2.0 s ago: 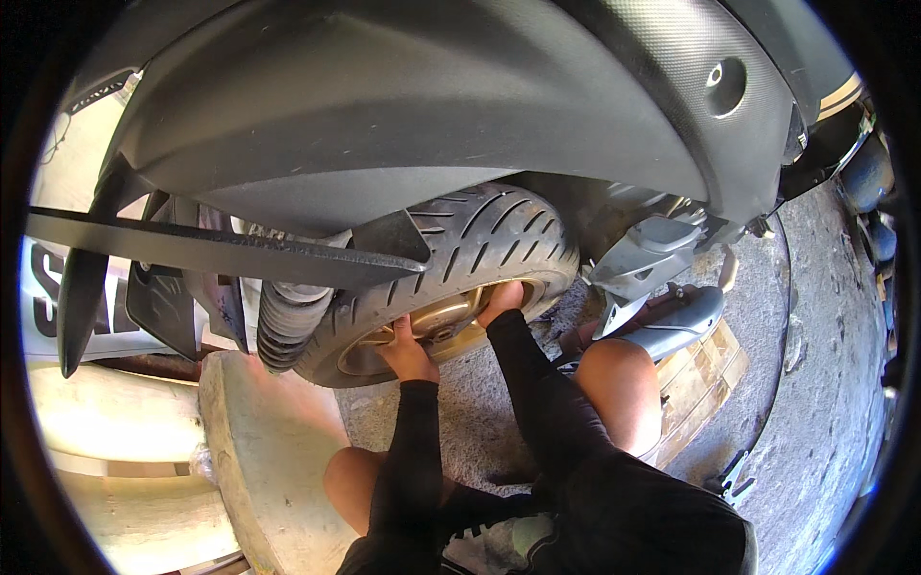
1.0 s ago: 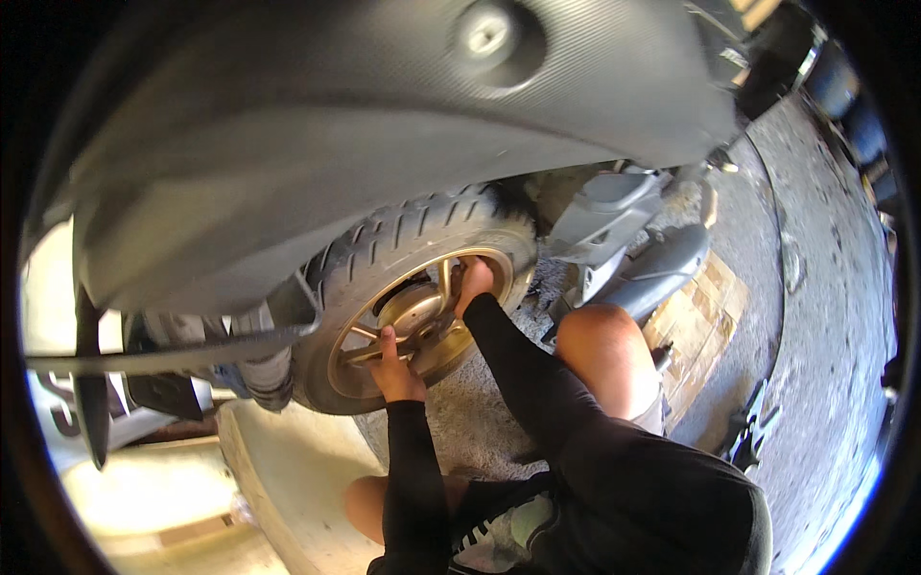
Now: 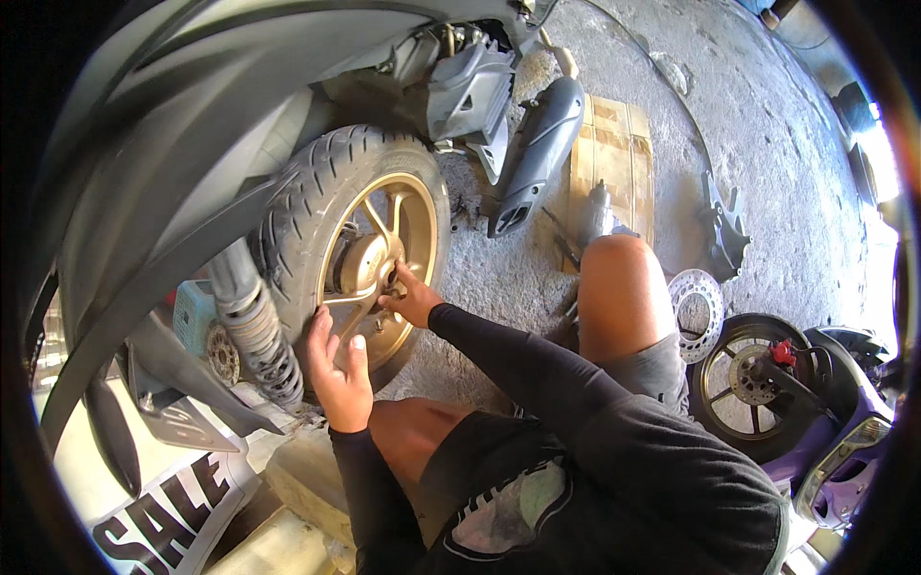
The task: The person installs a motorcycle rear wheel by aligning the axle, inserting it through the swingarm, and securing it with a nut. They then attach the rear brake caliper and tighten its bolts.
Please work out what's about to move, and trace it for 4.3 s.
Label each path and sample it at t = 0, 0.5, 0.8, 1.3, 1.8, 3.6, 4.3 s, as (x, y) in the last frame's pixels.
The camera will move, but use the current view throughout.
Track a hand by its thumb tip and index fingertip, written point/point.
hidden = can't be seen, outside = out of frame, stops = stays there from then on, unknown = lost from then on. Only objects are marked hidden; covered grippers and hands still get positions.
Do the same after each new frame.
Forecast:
motorcycle wheel with gold rim: (360, 262) (362, 259) (367, 257) (363, 255) (361, 258) (359, 261) (344, 279)
left hand: (356, 341)/(325, 315) (338, 263)/(308, 222) (324, 212)/(274, 167) (349, 215)/(298, 153) (345, 209)/(311, 140) (365, 214)/(326, 145) (378, 325)/(396, 314)
right hand: (383, 301)/(401, 262) (419, 289)/(417, 282) (378, 293)/(383, 284) (381, 274)/(378, 281) (381, 276)/(375, 282) (405, 253)/(412, 253) (375, 211)/(382, 221)

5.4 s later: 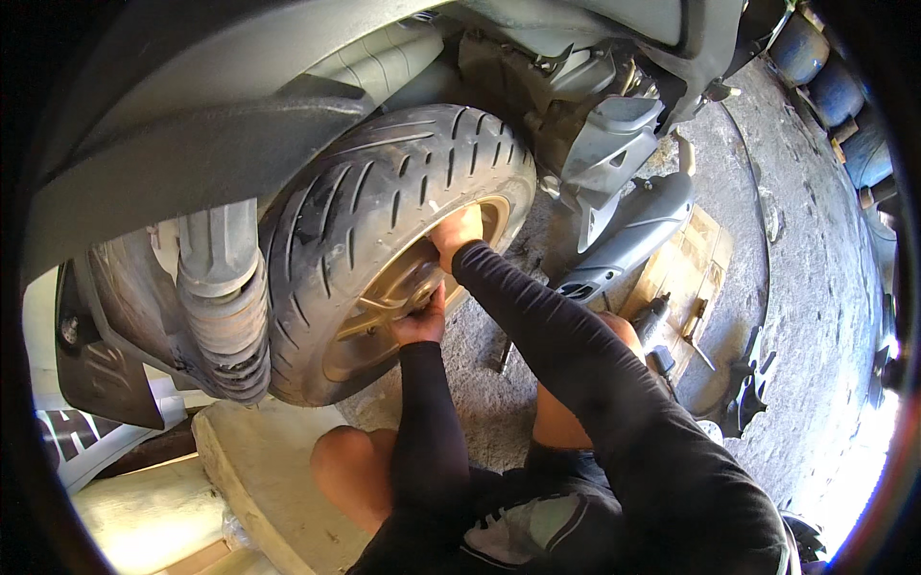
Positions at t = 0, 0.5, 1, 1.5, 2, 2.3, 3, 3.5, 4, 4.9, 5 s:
motorcycle wheel with gold rim: (396, 259) (396, 257) (386, 256) (378, 261) (370, 261) (371, 261) (361, 262) (365, 255) (397, 253) (400, 281) (400, 280)
left hand: (384, 291)/(405, 271) (363, 301)/(376, 286) (367, 303)/(386, 284) (358, 305)/(373, 287) (364, 309)/(378, 291) (356, 308)/(369, 290) (351, 305)/(364, 289) (349, 301)/(361, 282) (360, 303)/(374, 282) (383, 320)/(399, 301) (384, 320)/(398, 302)
right hand: (442, 241)/(436, 217) (446, 255)/(449, 240) (434, 251)/(447, 231) (439, 259)/(446, 243) (424, 228)/(428, 226) (424, 247)/(432, 236) (417, 230)/(422, 232) (427, 234)/(433, 229) (431, 219)/(427, 200) (412, 180)/(413, 185) (412, 177)/(414, 183)

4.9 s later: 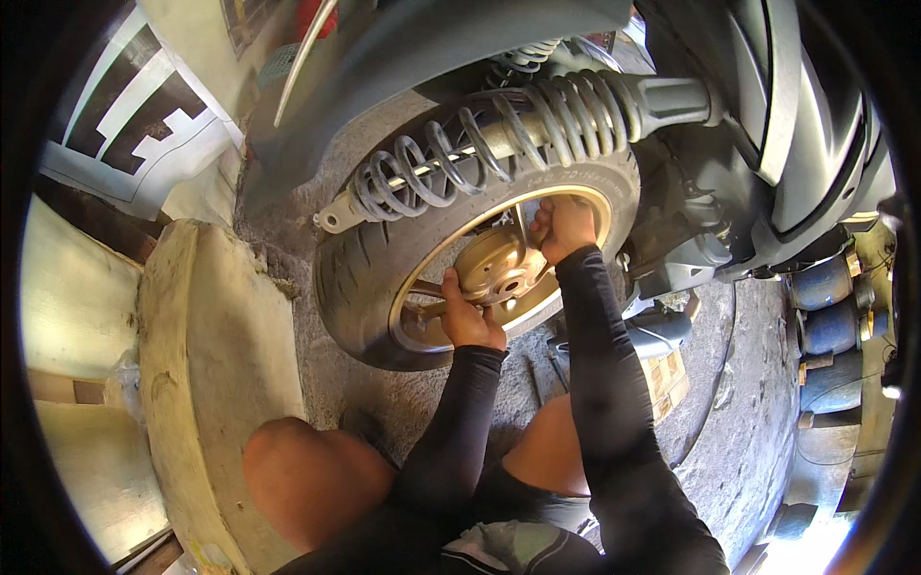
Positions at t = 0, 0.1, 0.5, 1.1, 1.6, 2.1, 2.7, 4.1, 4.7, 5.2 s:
motorcycle wheel with gold rim: (482, 252) (483, 251) (483, 252) (475, 259) (493, 297) (541, 332) (505, 319) (474, 253) (483, 239) (475, 241)
left hand: (447, 272)/(457, 268) (450, 272)/(458, 268) (475, 284)/(468, 277) (519, 403)/(520, 381) (423, 267)/(420, 272) (484, 242)/(481, 250) (389, 338)/(375, 330) (443, 316)/(456, 298) (449, 302)/(457, 280) (454, 303)/(458, 279)
right hand: (552, 187)/(551, 191) (551, 186)/(550, 191) (548, 183)/(547, 189) (540, 212)/(543, 218) (549, 231)/(546, 232) (577, 285)/(574, 284) (559, 251)/(558, 247) (500, 250)/(499, 241) (502, 227)/(503, 208) (494, 227)/(494, 218)

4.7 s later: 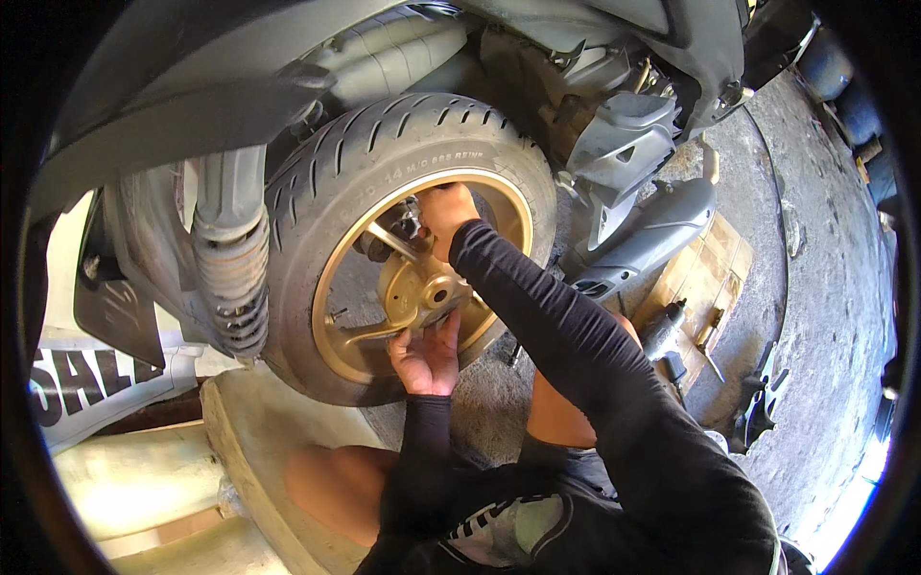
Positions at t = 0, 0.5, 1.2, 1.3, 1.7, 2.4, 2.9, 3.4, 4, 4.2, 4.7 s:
motorcycle wheel with gold rim: (410, 253) (411, 255) (403, 225) (398, 223) (386, 226) (392, 222) (387, 219) (381, 222) (370, 211) (375, 205) (375, 215)
left hand: (406, 330)/(414, 299) (411, 327)/(415, 298) (350, 294)/(367, 265) (343, 291)/(362, 264) (364, 276)/(373, 269) (362, 284)/(398, 259) (364, 280)/(384, 262) (352, 291)/(367, 279) (351, 267)/(370, 263) (368, 302)/(368, 301) (405, 388)/(398, 370)
right hand: (424, 229)/(414, 211) (430, 225)/(424, 219) (438, 194)/(434, 195) (449, 178)/(445, 179) (454, 191)/(440, 191) (402, 190)/(403, 177) (414, 191)/(415, 185) (451, 187)/(445, 194) (427, 185)/(424, 192) (449, 173)/(440, 177) (511, 299)/(515, 304)

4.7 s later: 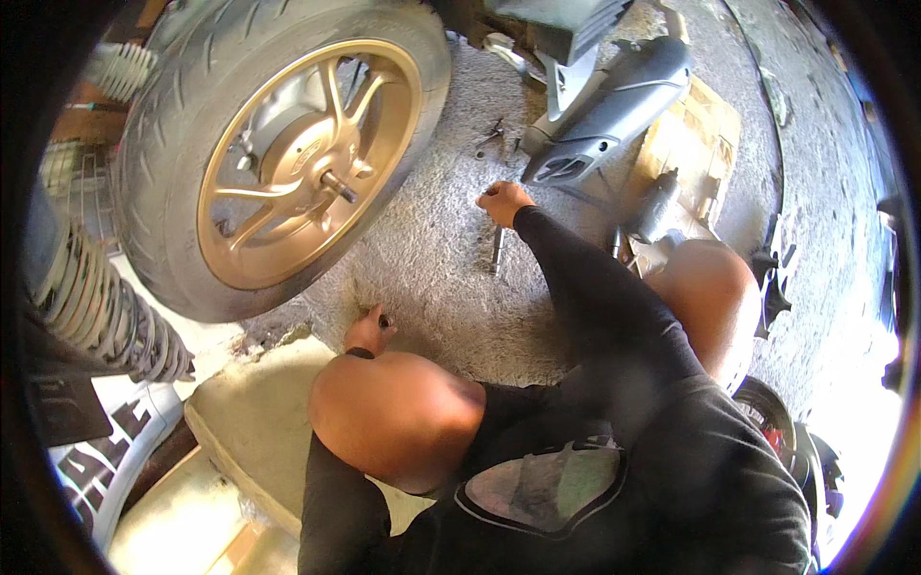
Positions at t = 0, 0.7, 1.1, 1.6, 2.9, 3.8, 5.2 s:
dark gray swingarm: (773, 276) (773, 276) (773, 276) (773, 276) (773, 276) (769, 276) (678, 191)
small metal axle spacer: (384, 321) (353, 249) (364, 214) (346, 193) hidden hidden hidden
left hand: (389, 328)/(377, 310) (348, 249)/(350, 243) (344, 223)/(347, 222) (324, 208)/(333, 204) (451, 228)/(451, 231) (448, 256)/(442, 249) (596, 279)/(549, 178)
right hand: (476, 200)/(483, 205) (401, 226)/(391, 219) (422, 215)/(419, 218) (438, 223)/(437, 227) (437, 213)/(453, 203) (744, 289)/(761, 294) (696, 159)/(671, 172)

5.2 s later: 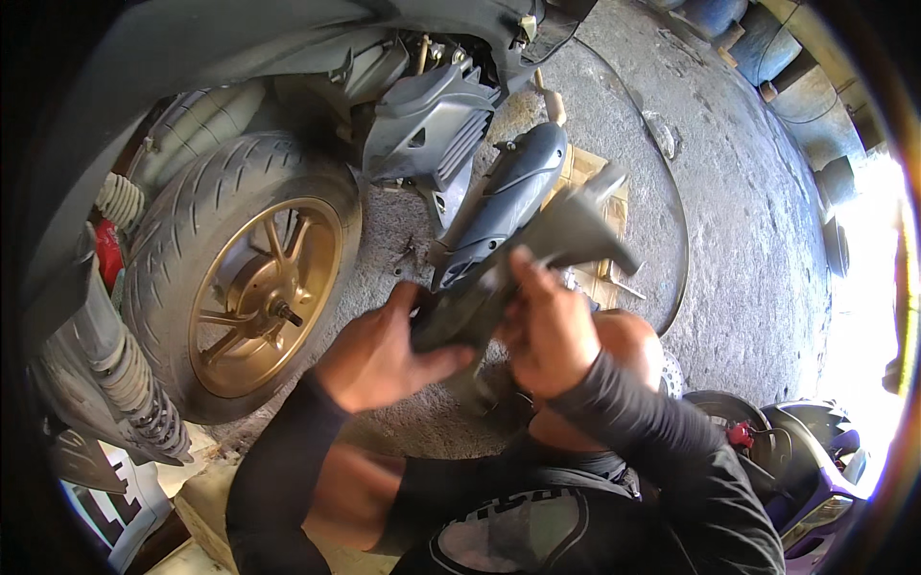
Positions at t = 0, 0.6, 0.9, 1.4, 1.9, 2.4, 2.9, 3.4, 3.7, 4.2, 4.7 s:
dark gray swingarm: (525, 273) (356, 327) (347, 324) (330, 304) (351, 279) (369, 301) (341, 281) (349, 291) (343, 287) (320, 282) (329, 279)
left hand: (466, 354)/(426, 291) (344, 400)/(311, 369) (344, 390)/(320, 376) (326, 380)/(304, 372) (341, 339)/(314, 324) (300, 366)/(310, 349) (298, 366)/(312, 352) (284, 361)/(299, 344) (280, 360)/(299, 342) (256, 356)/(286, 333) (253, 349)/(286, 326)
right hand: (526, 246)/(514, 261) (329, 362)/(330, 360) (327, 360)/(335, 368) (376, 268)/(363, 293) (378, 233)/(356, 251) (382, 251)/(359, 261) (376, 233)/(358, 252) (387, 233)/(364, 253) (380, 226)/(362, 250) (372, 217)/(364, 245) (379, 218)/(354, 232)

